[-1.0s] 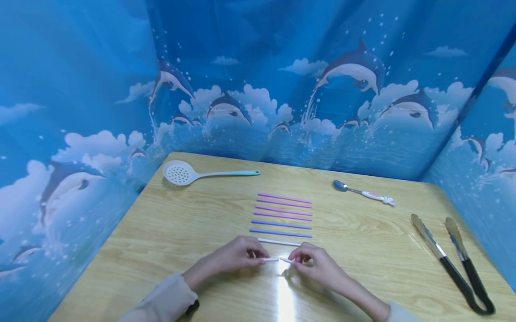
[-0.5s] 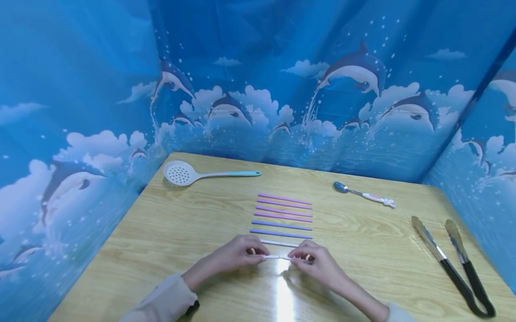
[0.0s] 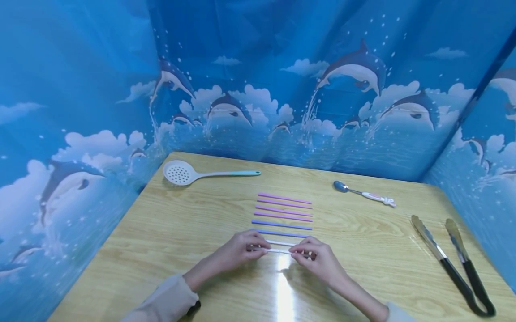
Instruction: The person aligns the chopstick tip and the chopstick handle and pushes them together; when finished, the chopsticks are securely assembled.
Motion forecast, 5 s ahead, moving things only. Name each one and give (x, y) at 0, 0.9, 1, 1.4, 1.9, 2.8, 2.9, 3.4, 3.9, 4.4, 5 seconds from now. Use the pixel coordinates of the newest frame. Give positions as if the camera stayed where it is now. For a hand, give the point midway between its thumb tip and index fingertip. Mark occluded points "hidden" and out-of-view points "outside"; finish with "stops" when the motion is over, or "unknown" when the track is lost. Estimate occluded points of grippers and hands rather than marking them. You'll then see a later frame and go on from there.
right hand: (290, 255) (291, 254) (291, 254) (291, 254) (292, 255) (292, 251) (292, 251) (290, 251) (290, 250) (299, 252) (301, 255)

